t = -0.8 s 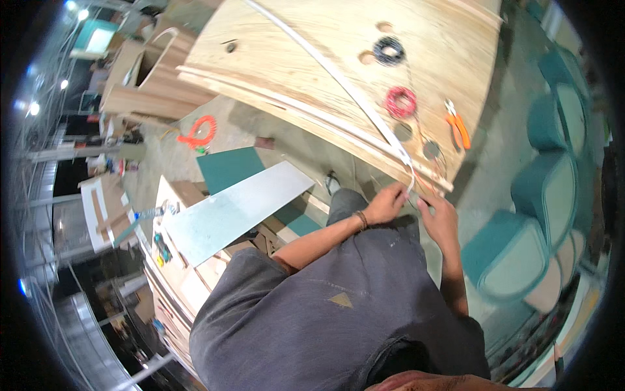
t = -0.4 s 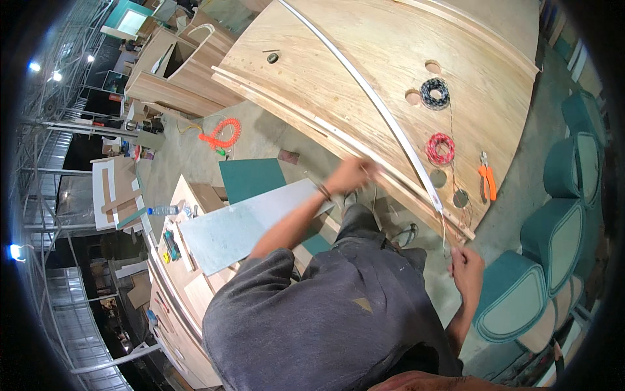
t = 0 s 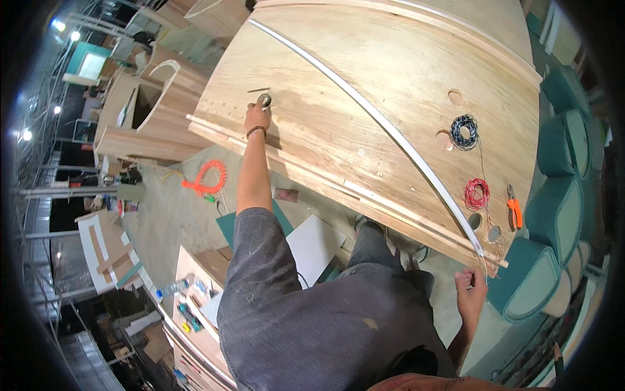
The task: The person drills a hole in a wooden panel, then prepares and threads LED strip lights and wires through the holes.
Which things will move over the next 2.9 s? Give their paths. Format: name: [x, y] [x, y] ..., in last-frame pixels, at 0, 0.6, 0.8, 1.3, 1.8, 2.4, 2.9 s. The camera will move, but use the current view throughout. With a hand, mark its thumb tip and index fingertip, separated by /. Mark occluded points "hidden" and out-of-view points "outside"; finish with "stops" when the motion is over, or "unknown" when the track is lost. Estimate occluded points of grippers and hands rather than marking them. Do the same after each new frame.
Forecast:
black electrical tape roll: [265, 101] [416, 220] [479, 267] [505, 325] [492, 326] [496, 321] [488, 305]
left hand: [265, 111]/[260, 103] [400, 188]/[401, 209] [453, 222]/[448, 243] [482, 293]/[482, 286] [471, 297]/[470, 291] [481, 290]/[475, 287] [478, 274]/[486, 271]
right hand: [459, 275]/[465, 275] [415, 232]/[429, 209] [449, 268]/[461, 254] [469, 307]/[473, 303] [459, 309]/[460, 305] [466, 306]/[465, 300] [461, 288]/[463, 286]

